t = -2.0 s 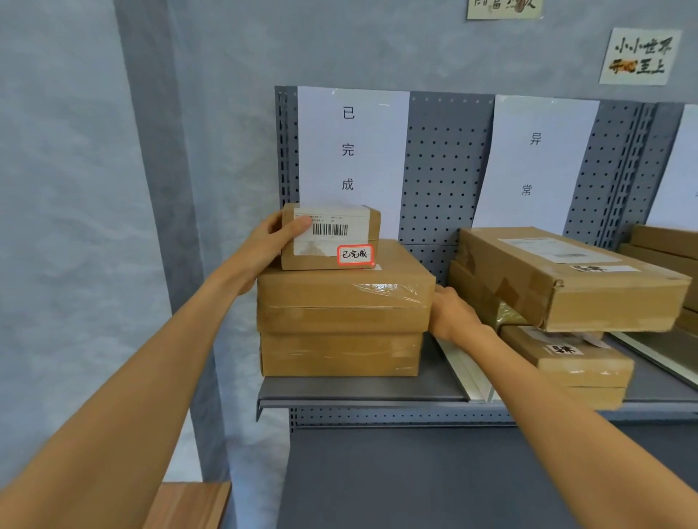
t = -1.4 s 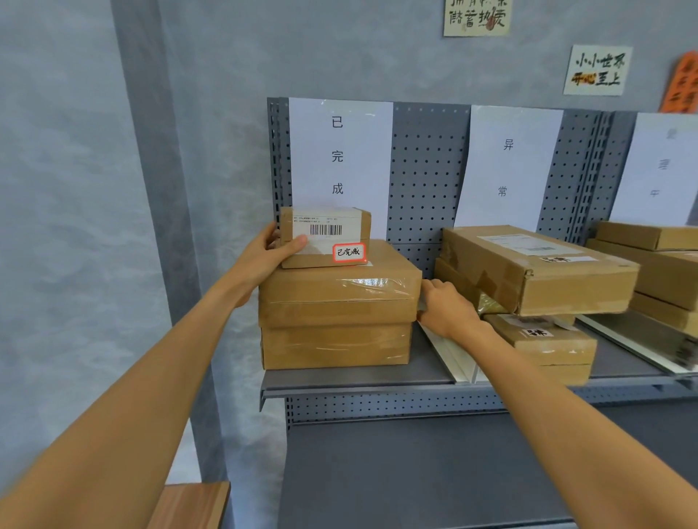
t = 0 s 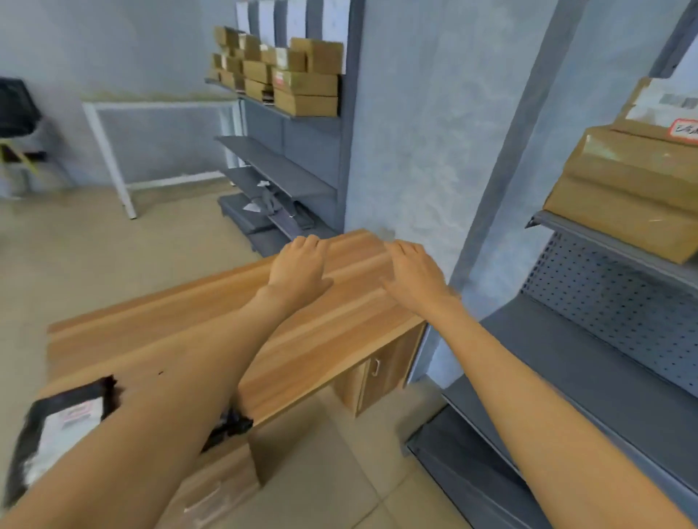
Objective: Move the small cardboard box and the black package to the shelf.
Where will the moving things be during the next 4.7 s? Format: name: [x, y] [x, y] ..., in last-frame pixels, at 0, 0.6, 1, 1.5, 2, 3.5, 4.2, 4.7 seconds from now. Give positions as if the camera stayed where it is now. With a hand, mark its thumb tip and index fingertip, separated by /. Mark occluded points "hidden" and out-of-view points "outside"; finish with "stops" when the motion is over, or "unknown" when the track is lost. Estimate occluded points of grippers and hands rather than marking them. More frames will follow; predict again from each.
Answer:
black package labeled 处理中: [224, 423] [224, 423] [224, 423] [214, 421] [215, 425] [270, 214] [468, 250] outside
left hand: [334, 278]/[325, 245] [157, 352]/[149, 325] [155, 402]/[146, 381] [190, 401]/[180, 412] [208, 406]/[185, 420] [238, 188]/[240, 199] [443, 214]/[441, 231] outside
right hand: [382, 275]/[387, 242] [200, 337]/[203, 302] [198, 373]/[199, 344] [217, 385]/[216, 360] [229, 385]/[231, 360] [311, 213]/[314, 188] [546, 271]/[574, 224] outside

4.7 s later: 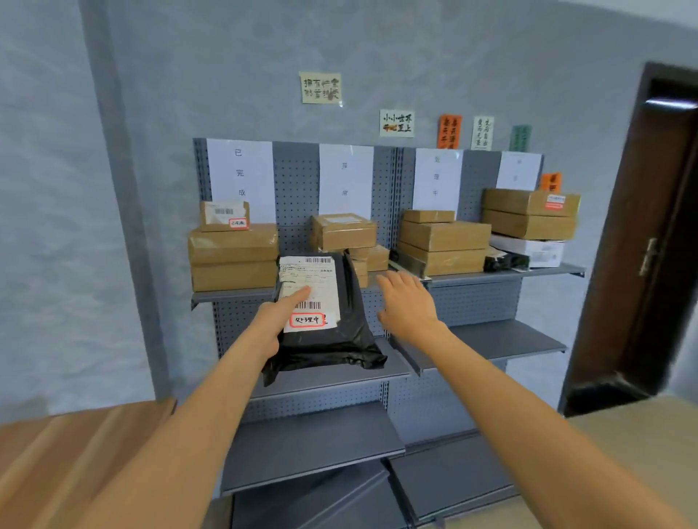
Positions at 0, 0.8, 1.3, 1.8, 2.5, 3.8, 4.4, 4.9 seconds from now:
black package labeled 处理中: [320, 311] [496, 301] [536, 291] [534, 276] [526, 258] [496, 250] [497, 252] [512, 247]
left hand: [314, 290]/[313, 300] [502, 282]/[493, 290] [536, 278]/[534, 284] [532, 264]/[528, 267] [528, 249]/[519, 253] [492, 243]/[479, 248] [491, 242]/[477, 243] [510, 240]/[502, 238]
right hand: [379, 304]/[379, 273] [543, 302]/[544, 270] [582, 292]/[581, 271] [572, 268]/[569, 250] [562, 257]/[556, 241] [543, 256]/[540, 245] [546, 256]/[543, 244] [549, 247]/[544, 234]

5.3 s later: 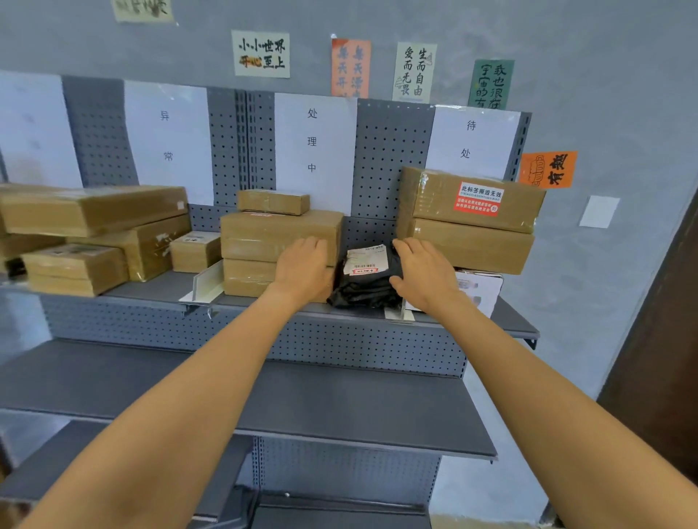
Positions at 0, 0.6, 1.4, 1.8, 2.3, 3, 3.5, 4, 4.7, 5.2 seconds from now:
left hand: [327, 267]/[321, 250] [108, 349]/[96, 306] unknown
right hand: [393, 273]/[396, 238] [213, 330]/[218, 288] outside unknown

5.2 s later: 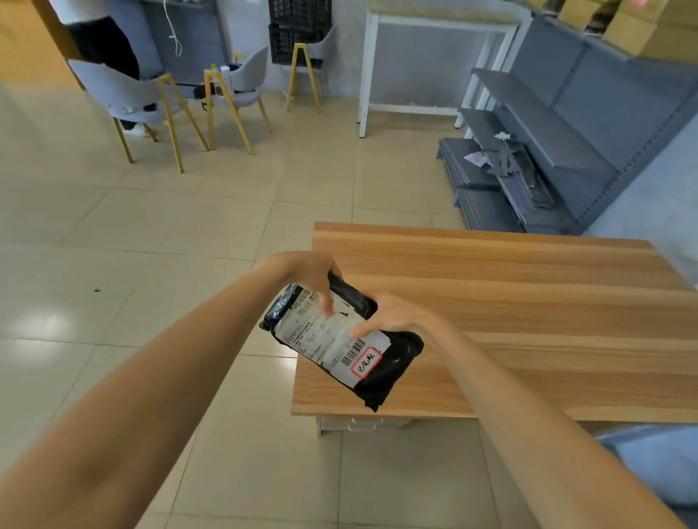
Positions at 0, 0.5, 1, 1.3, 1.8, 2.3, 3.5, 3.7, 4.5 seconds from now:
black package labeled 已完成: [340, 337] [373, 283] [391, 254] [407, 233] [533, 206] outside hidden hidden hidden
left hand: [330, 316]/[337, 299] [361, 251]/[325, 189] [384, 234]/[385, 242] [403, 208]/[401, 223] [555, 167]/[537, 188] outside unknown
right hand: [352, 339]/[349, 314] [376, 290]/[380, 277] [400, 258]/[403, 251] [448, 224]/[439, 234] [649, 235]/[680, 186] outside unknown

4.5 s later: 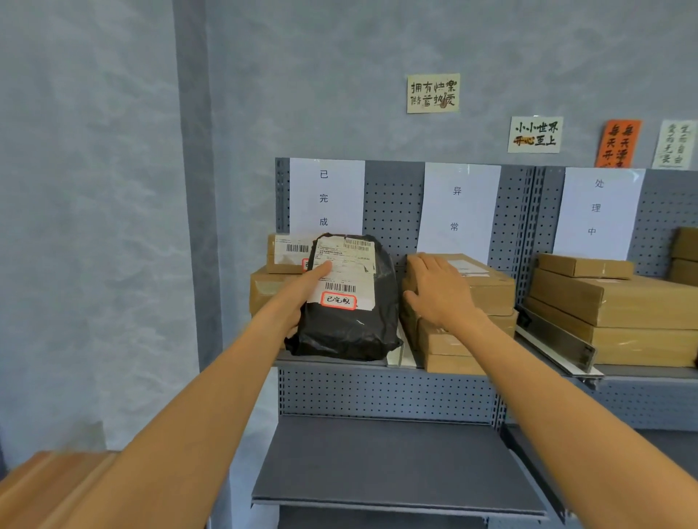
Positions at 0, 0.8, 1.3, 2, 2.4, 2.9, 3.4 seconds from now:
black package labeled 已完成: [347, 297] [345, 309] [364, 313] [366, 274] [361, 265] [355, 258] [351, 262]
left hand: [333, 267]/[332, 270] [332, 281]/[335, 289] [335, 273]/[334, 294] [301, 267]/[289, 243] [288, 248]/[284, 222] [294, 227]/[289, 205] [294, 231]/[288, 210]
right hand: [405, 286]/[409, 253] [363, 284]/[380, 297] [374, 301]/[374, 305] [371, 261]/[371, 267] [366, 253]/[369, 258] [357, 246]/[360, 253] [351, 252]/[358, 263]

